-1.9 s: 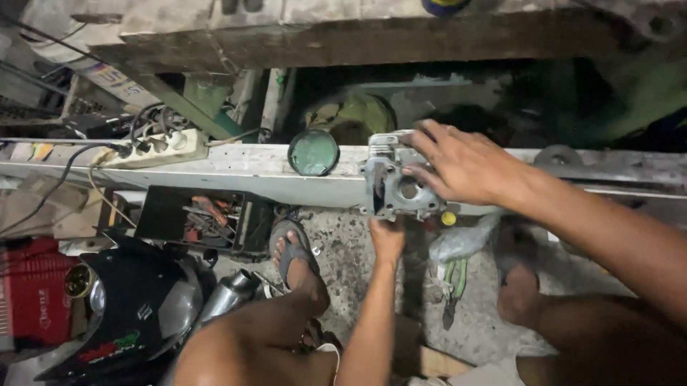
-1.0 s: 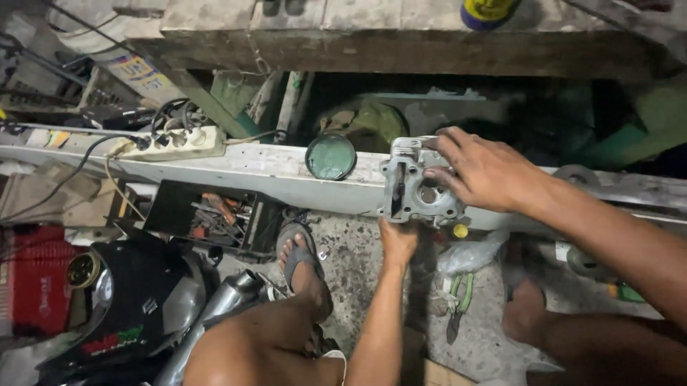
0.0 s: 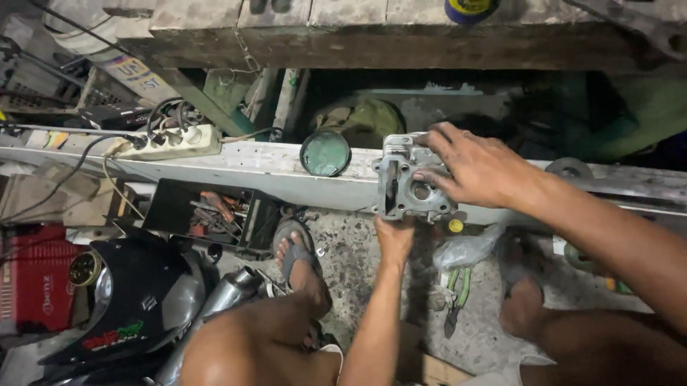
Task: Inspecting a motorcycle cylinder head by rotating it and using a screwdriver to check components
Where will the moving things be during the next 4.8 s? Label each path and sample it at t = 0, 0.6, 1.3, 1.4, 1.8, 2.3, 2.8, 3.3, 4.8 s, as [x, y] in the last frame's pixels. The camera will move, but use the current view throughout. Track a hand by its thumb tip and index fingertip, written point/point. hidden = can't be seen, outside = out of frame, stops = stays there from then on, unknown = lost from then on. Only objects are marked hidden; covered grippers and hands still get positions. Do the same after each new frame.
left hand: [420, 207]/[396, 205] [422, 213]/[392, 203] [413, 230]/[399, 218] [415, 227]/[398, 213] [409, 227]/[400, 209] [414, 224]/[397, 209] [413, 217]/[396, 205] [414, 213]/[410, 200] [414, 222]/[405, 218]

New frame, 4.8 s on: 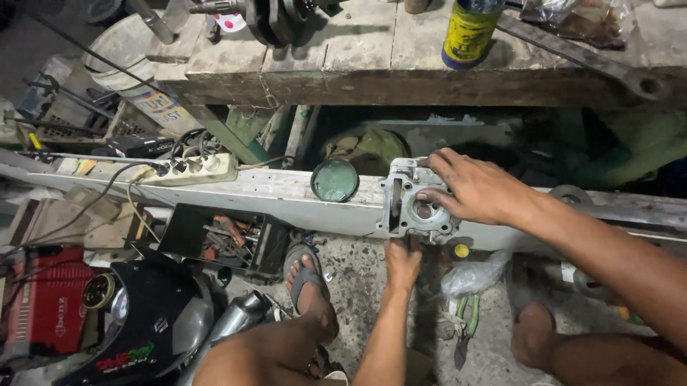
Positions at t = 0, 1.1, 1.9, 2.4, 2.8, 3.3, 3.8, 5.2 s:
left hand: [420, 247]/[411, 242] [417, 245]/[410, 230] [419, 259]/[405, 245] [419, 259]/[399, 241] [419, 249]/[403, 241] [419, 243]/[415, 242] [418, 249]/[404, 250] [418, 242]/[409, 227]

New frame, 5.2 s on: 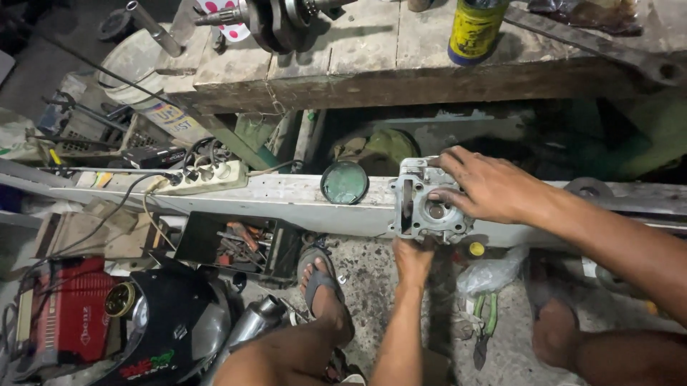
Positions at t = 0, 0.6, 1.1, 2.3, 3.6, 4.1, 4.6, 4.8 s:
left hand: [430, 238]/[421, 224] [434, 243]/[427, 239] [435, 240]/[426, 234] [434, 253]/[414, 241] [429, 237]/[413, 224] [425, 239]/[415, 231] stops
right hand: [435, 193]/[443, 173] [436, 194]/[441, 171] [435, 196]/[442, 173] [435, 213]/[441, 173] stops

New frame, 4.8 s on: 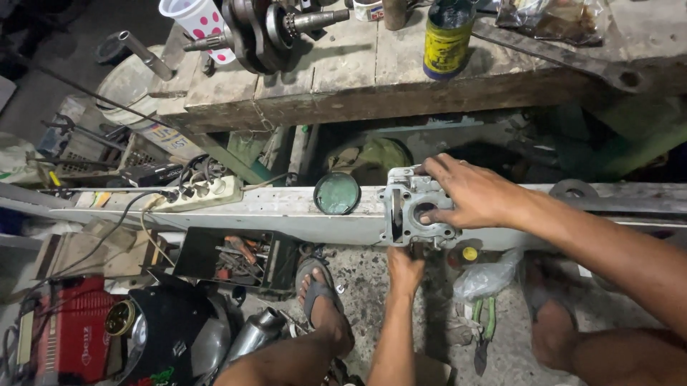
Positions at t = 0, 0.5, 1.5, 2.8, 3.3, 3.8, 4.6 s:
left hand: [420, 248]/[410, 238] [421, 249]/[414, 242] [416, 257]/[408, 251] [422, 243]/[420, 241] [425, 245]/[418, 243] [423, 245]/[418, 249] [419, 252]/[415, 243]

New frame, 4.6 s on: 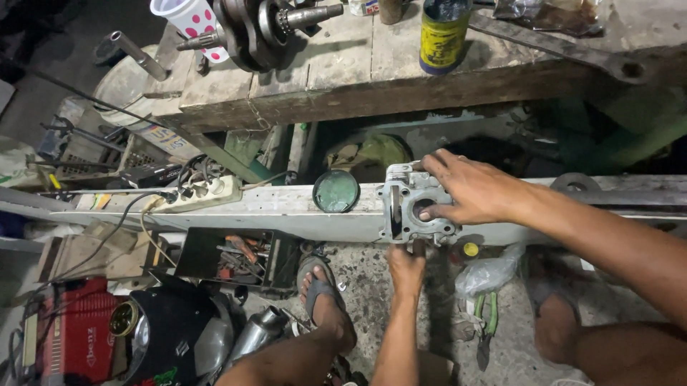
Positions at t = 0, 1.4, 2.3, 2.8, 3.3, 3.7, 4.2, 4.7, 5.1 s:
left hand: [421, 248]/[416, 239] [418, 234]/[417, 233] [417, 236]/[415, 231] [419, 237]/[414, 228] [416, 241]/[409, 229] [421, 244]/[411, 230] [424, 245]/[411, 228] [426, 246]/[412, 230] [425, 238]/[409, 222]
right hand: [424, 215]/[423, 171] [421, 201]/[426, 174] [416, 202]/[428, 182] [415, 208]/[428, 184] [412, 207]/[424, 184] [412, 206]/[425, 184] [413, 207]/[425, 182] [418, 208]/[427, 181] [420, 219]/[430, 181]

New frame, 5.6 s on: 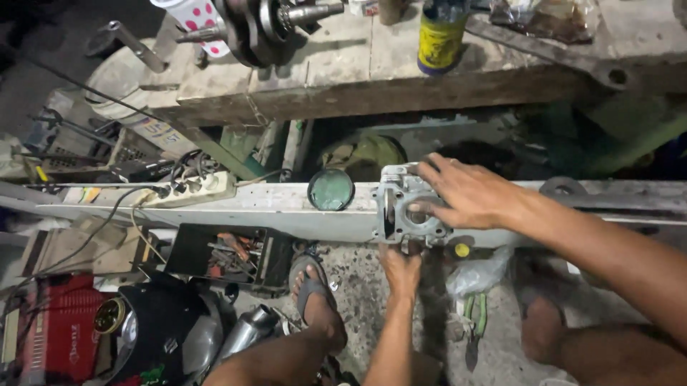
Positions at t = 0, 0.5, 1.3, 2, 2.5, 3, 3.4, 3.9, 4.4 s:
left hand: [412, 238]/[402, 234] [409, 236]/[403, 227] [417, 242]/[401, 227] [416, 233]/[408, 225] [419, 240]/[410, 229] [418, 244]/[409, 229] [418, 244]/[410, 237] [420, 249]/[411, 242] [420, 256]/[410, 245]
right hand: [413, 211]/[422, 180] [409, 203]/[423, 181] [408, 205]/[421, 185] [419, 199]/[424, 181] [412, 201]/[425, 184] [410, 183]/[413, 157] [406, 187]/[407, 156] [415, 208]/[404, 158] [414, 205]/[405, 158]

